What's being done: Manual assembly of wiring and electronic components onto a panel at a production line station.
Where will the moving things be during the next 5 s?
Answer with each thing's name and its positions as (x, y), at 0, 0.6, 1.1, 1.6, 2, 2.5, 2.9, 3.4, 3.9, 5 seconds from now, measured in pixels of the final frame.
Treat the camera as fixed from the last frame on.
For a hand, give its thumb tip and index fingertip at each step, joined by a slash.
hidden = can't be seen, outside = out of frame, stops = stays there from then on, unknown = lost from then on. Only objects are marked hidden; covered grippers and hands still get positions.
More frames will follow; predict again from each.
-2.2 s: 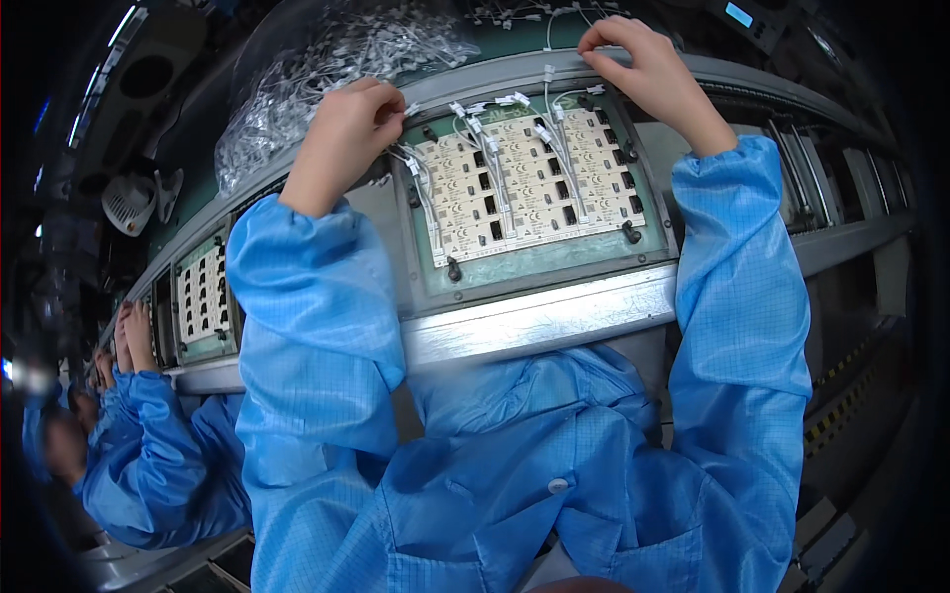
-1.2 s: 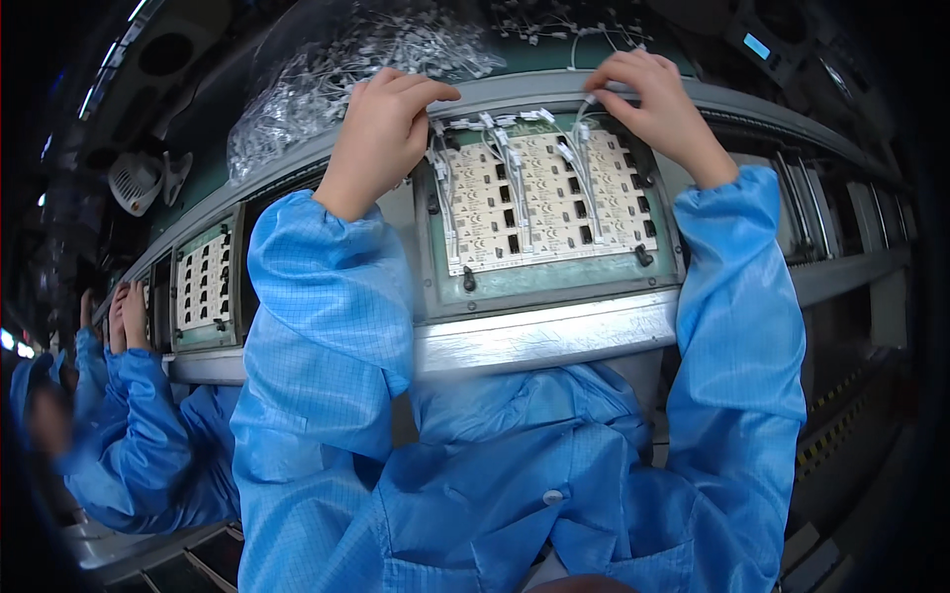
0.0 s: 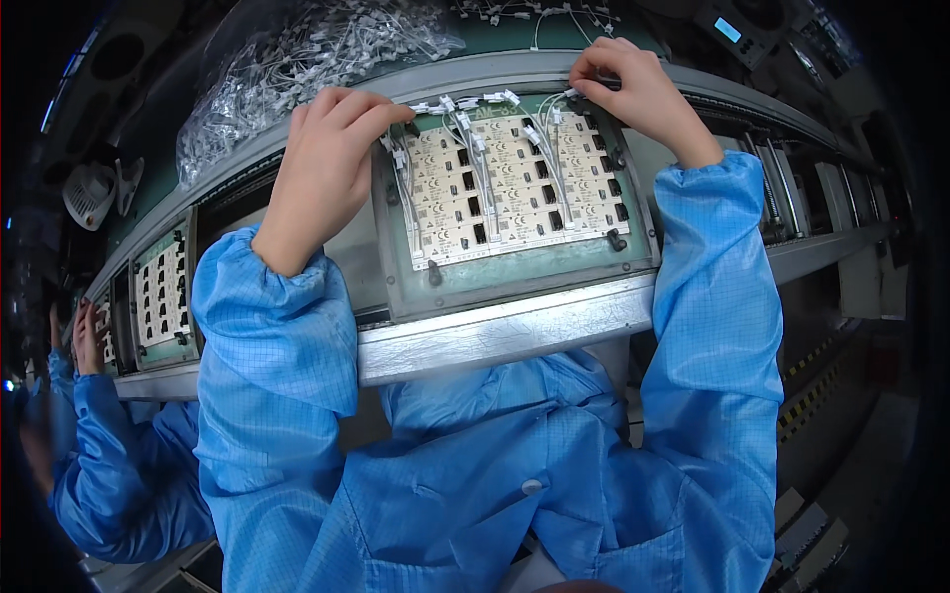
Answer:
green carrier tray with wired circuit panel: (512, 193) (512, 193) (512, 193) (512, 193) (512, 193) (512, 193) (512, 193) (565, 164) (761, 164) (842, 179)
bunch of white connector wires: (551, 145) (568, 136) (575, 121) (579, 139) (579, 138) (574, 134) (554, 123) (600, 117) hidden hidden
left hand: (358, 138)/(403, 113) (416, 120)/(448, 100) (400, 125)/(426, 100) (400, 123)/(438, 102) (406, 124)/(438, 106) (403, 126)/(431, 110) (310, 88)/(343, 46) (333, 86)/(360, 46) (354, 113)/(375, 59) (366, 388)/(345, 364)
right hand: (579, 83)/(580, 76) (586, 69)/(588, 62) (587, 55)/(583, 34) (600, 83)/(598, 73) (598, 83)/(590, 74) (597, 75)/(590, 64) (409, 167)/(407, 125) (433, 192)/(399, 116) (717, 172)/(743, 121) (852, 191)/(858, 190)

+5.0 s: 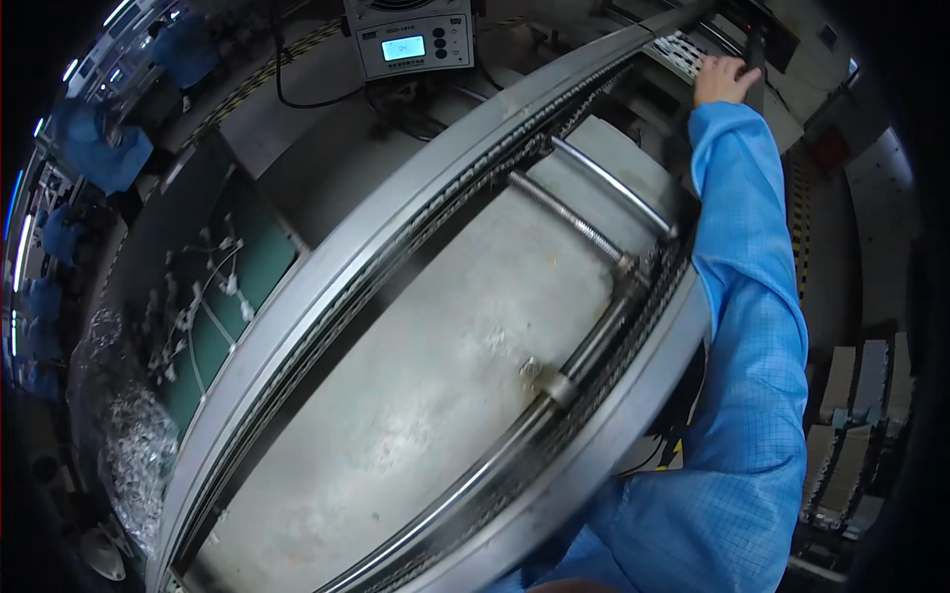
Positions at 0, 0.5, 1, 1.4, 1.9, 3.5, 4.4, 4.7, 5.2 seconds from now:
green carrier tray with wired circuit panel: (692, 59) (700, 35) (707, 40) (715, 46) (734, 59) (734, 59) hidden hidden hidden
green carrier tray with circuit panel, marked HT-AM-33: outside outside outside (205, 584) (261, 556) (287, 517) stops
white wire with connector: hidden hidden hidden hidden hidden (181, 520) (184, 525) (188, 545) (193, 550)
white wire with connector: hidden hidden hidden hidden (253, 252) (200, 473) (201, 478) (199, 472) (206, 464)
left hand: outside outside outside outside (223, 583)/(205, 562) (197, 528)/(196, 527) (209, 539)/(210, 537) (204, 552)/(203, 549) (208, 556)/(205, 549)
right hand: (713, 70)/(719, 61) (713, 44)/(723, 48) unknown

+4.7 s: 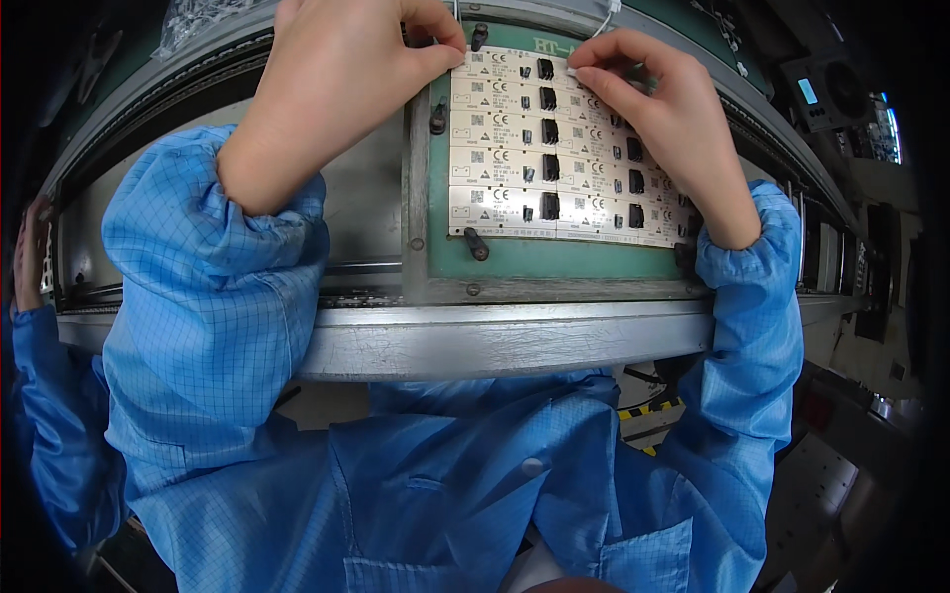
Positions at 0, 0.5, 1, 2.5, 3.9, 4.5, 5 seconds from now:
white wire with connector: (457, 18) (469, 28) hidden (494, 24) stops
white wire with connector: (601, 30) (588, 34) (569, 37) stops
left hand: (475, 50)/(469, 49) (516, 58)/(513, 51) (456, 68)/(460, 69) outside (450, 78)/(457, 65) (448, 84)/(447, 84) (444, 85)/(452, 86)
right hand: (585, 77)/(578, 66) (604, 70)/(604, 55) (588, 78)/(590, 64) (732, 52)/(723, 40) (730, 5)/(733, 1) (722, 8)/(722, 1) (721, 21)/(718, 16)

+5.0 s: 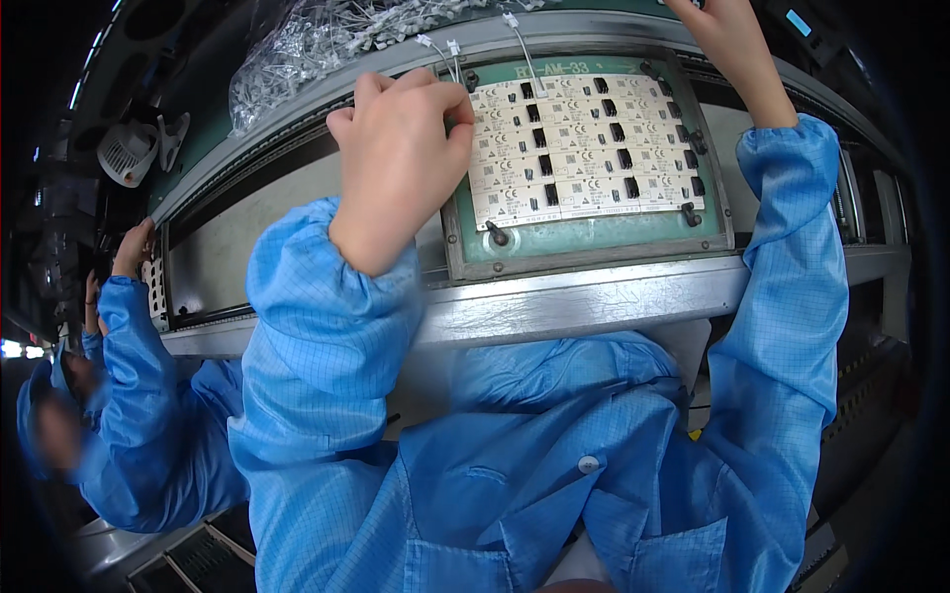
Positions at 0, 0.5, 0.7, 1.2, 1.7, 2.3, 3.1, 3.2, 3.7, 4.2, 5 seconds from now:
white wire with connector: hidden hidden hidden (594, 1) (590, 42) (587, 40) (603, 40) stops
white wire with connector: hidden hidden hidden hidden hidden hidden (428, 77) (461, 67) (470, 96) (482, 97) (482, 97)
white wire with connector: hidden hidden hidden hidden hidden hidden hidden hidden hidden outside (541, 56)
left hand: (450, 125)/(457, 124) (449, 121)/(454, 122) (451, 111)/(460, 109) (473, 149)/(469, 140) (377, 34)/(380, 14) outside (469, 124)/(465, 119) (476, 115)/(471, 108) (458, 154)/(459, 147) (466, 153)/(473, 130) outside
right hand: outside outside (652, 4)/(648, 0) (630, 26)/(619, 14) (613, 71)/(612, 64) (623, 79)/(623, 72) outside (664, 1)/(682, 0) outside outside (563, 94)/(562, 82)

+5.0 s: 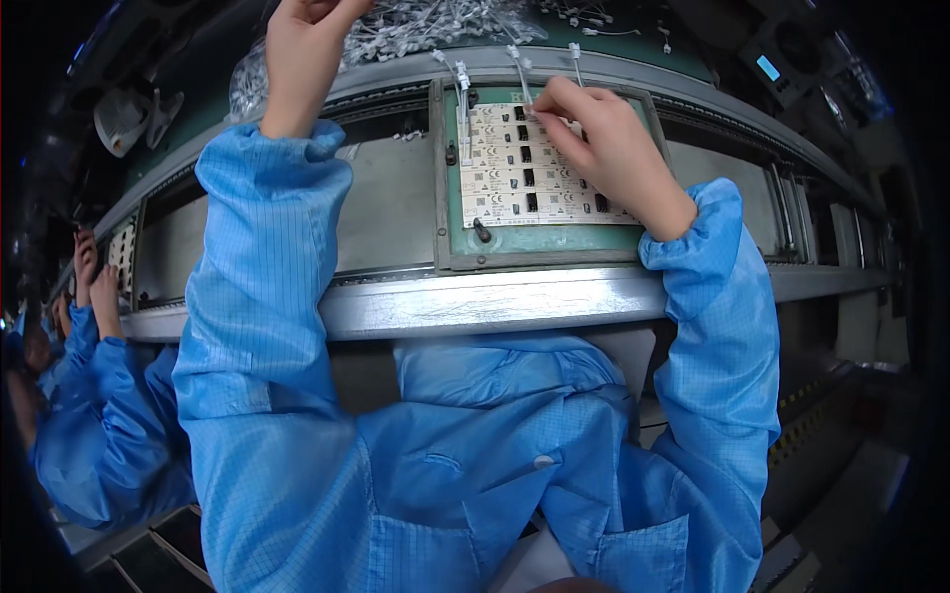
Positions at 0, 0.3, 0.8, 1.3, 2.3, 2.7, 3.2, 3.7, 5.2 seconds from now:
white wire with connector: hidden hidden (471, 96) (459, 135) stops
white wire with connector: hidden hidden hidden hidden hidden (640, 35) (619, 90) (621, 98) (604, 107)
left hand: outside (410, 76)/(398, 69) (460, 135)/(462, 117) (458, 184)/(456, 179) (461, 212)/(466, 198) (384, 28)/(391, 5) (340, 17)/(346, 8) (352, 24)/(361, 10) outside
right hand: (540, 123)/(541, 112) (551, 133)/(553, 126) (582, 143)/(563, 132) (637, 36)/(639, 30) (671, 29)/(667, 20) (689, 60)/(678, 46) (655, 125)/(647, 115) (649, 134)/(646, 123) (635, 155)/(620, 142)

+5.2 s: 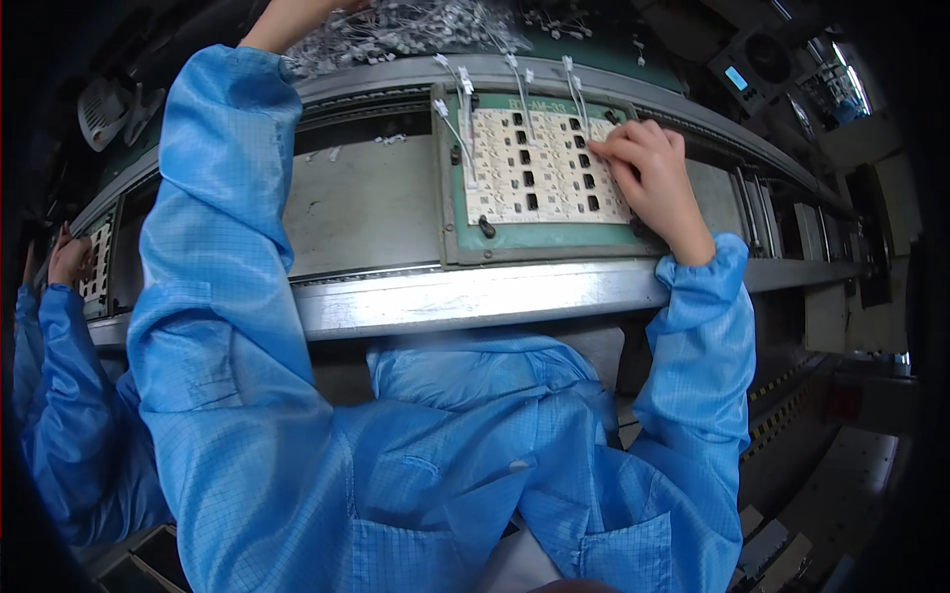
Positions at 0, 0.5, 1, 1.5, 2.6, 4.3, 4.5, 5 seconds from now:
white wire with connector: hidden (416, 26) (450, 174) (457, 165) stops
white wire with connector: hidden hidden hidden hidden hidden (629, 98) (583, 102) (574, 129)
left hand: outside (392, 77)/(412, 58) (444, 204)/(449, 197) (448, 206)/(448, 195) (443, 216)/(451, 210) (345, 22)/(352, 11) (338, 7)/(338, 7) outside
right hand: (610, 159)/(597, 148) (597, 54)/(588, 43) (553, 42)/(549, 37) (557, 27)/(560, 24) (643, 25)/(650, 29) (635, 134)/(637, 124) (616, 145)/(619, 134) (593, 169)/(593, 162)

